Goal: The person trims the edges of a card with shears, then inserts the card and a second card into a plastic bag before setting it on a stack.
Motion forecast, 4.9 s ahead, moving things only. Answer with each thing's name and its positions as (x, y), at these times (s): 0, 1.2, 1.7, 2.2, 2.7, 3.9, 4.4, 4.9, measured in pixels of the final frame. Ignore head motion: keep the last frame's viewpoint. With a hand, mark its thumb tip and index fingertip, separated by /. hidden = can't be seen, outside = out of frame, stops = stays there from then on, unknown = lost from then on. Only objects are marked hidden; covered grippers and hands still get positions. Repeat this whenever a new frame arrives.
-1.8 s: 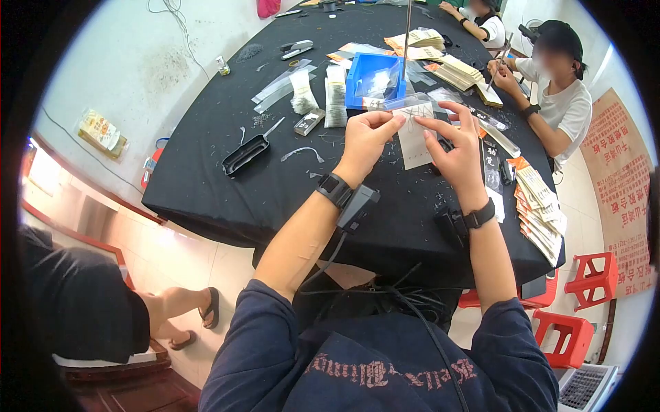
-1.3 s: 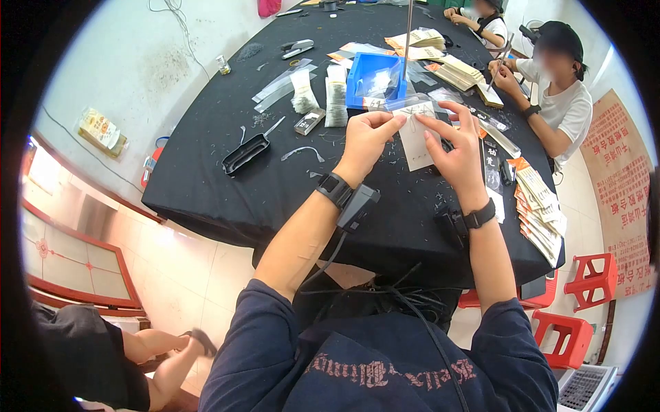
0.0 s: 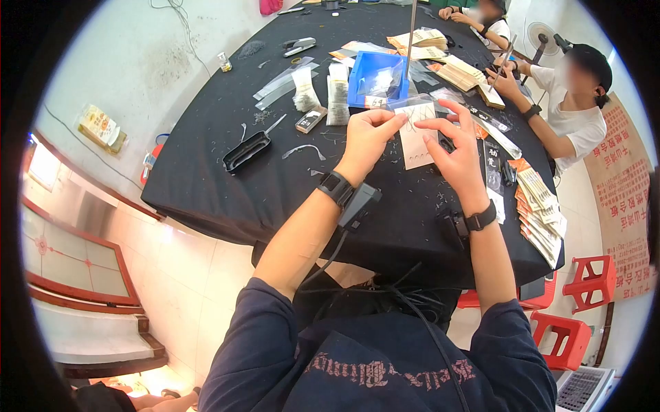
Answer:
right hand: (429, 139)/(423, 128) (436, 134)/(427, 124) (436, 133)/(426, 121) (432, 137)/(422, 119) (433, 136)/(423, 122) (435, 136)/(426, 115) (437, 131)/(440, 117) (435, 133)/(440, 124)

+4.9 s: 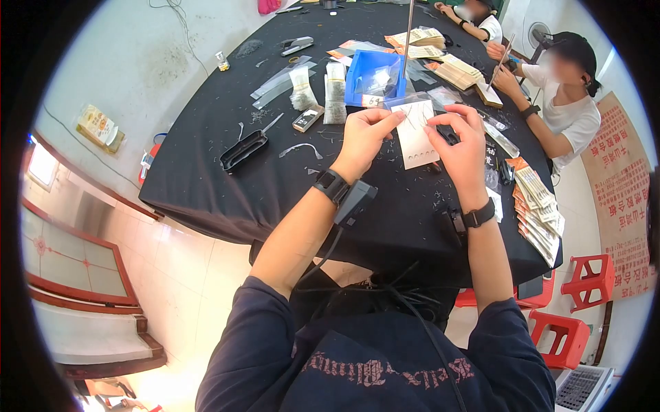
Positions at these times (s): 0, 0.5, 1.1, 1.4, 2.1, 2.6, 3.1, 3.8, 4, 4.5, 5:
white card in clear plastic bag: (416, 133) (415, 133) (423, 139) (424, 139) (425, 142) (426, 143) (426, 144) (418, 127) (418, 129) stops
left hand: (401, 115)/(401, 125) (402, 116)/(401, 124) (413, 127)/(412, 132) (415, 128)/(412, 135) (416, 131)/(412, 136) (414, 129)/(411, 134) (415, 130)/(412, 135) (399, 113)/(398, 123) (400, 113)/(397, 123) (400, 114)/(400, 120) (405, 119)/(405, 125)

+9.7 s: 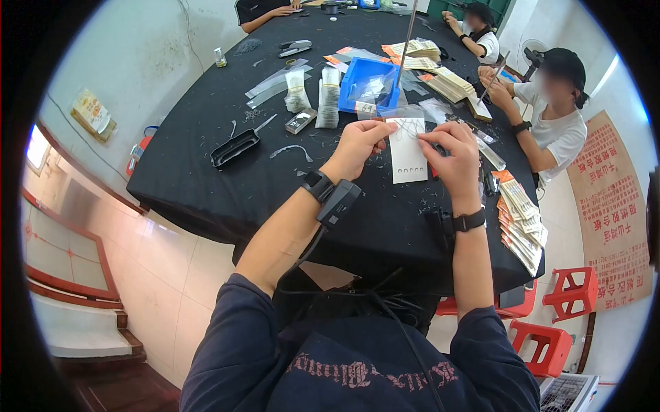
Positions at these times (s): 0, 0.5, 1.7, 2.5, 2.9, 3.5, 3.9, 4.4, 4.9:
right hand: (426, 143)/(428, 138) (430, 141)/(434, 138) (437, 136)/(433, 137) (441, 135)/(433, 138) (430, 144)/(434, 136) (429, 140)/(433, 135) (436, 136)/(435, 132) (428, 143)/(430, 135) (426, 145)/(429, 139)

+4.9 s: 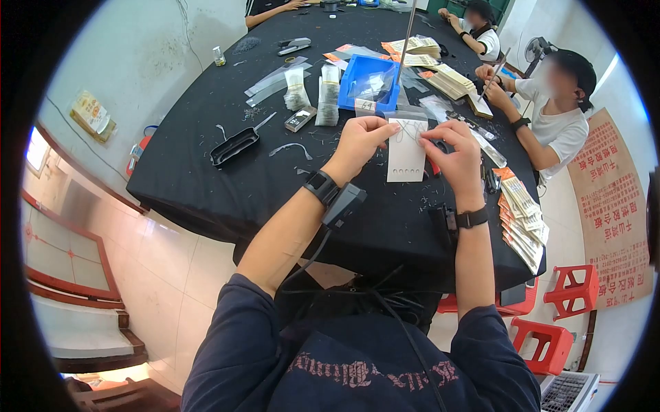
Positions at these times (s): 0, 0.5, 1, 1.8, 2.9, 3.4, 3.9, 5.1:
right hand: (427, 142)/(430, 136) (424, 144)/(428, 140) (416, 148)/(419, 144) (410, 147)/(413, 142) (412, 148)/(410, 143) (415, 145)/(415, 140) (412, 150)/(415, 150) (415, 141)/(419, 138)

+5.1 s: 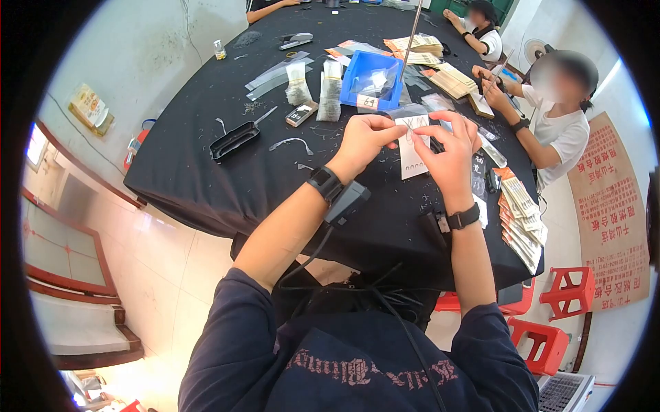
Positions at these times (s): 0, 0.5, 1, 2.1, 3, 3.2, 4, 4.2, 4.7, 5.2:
white card in clear plastic bag: (414, 145) (417, 149) (417, 151) (409, 140) stops
left hand: (405, 128)/(402, 133) (407, 135)/(404, 138) (408, 135)/(404, 140) (399, 122)/(396, 126) (393, 116)/(390, 124) stops

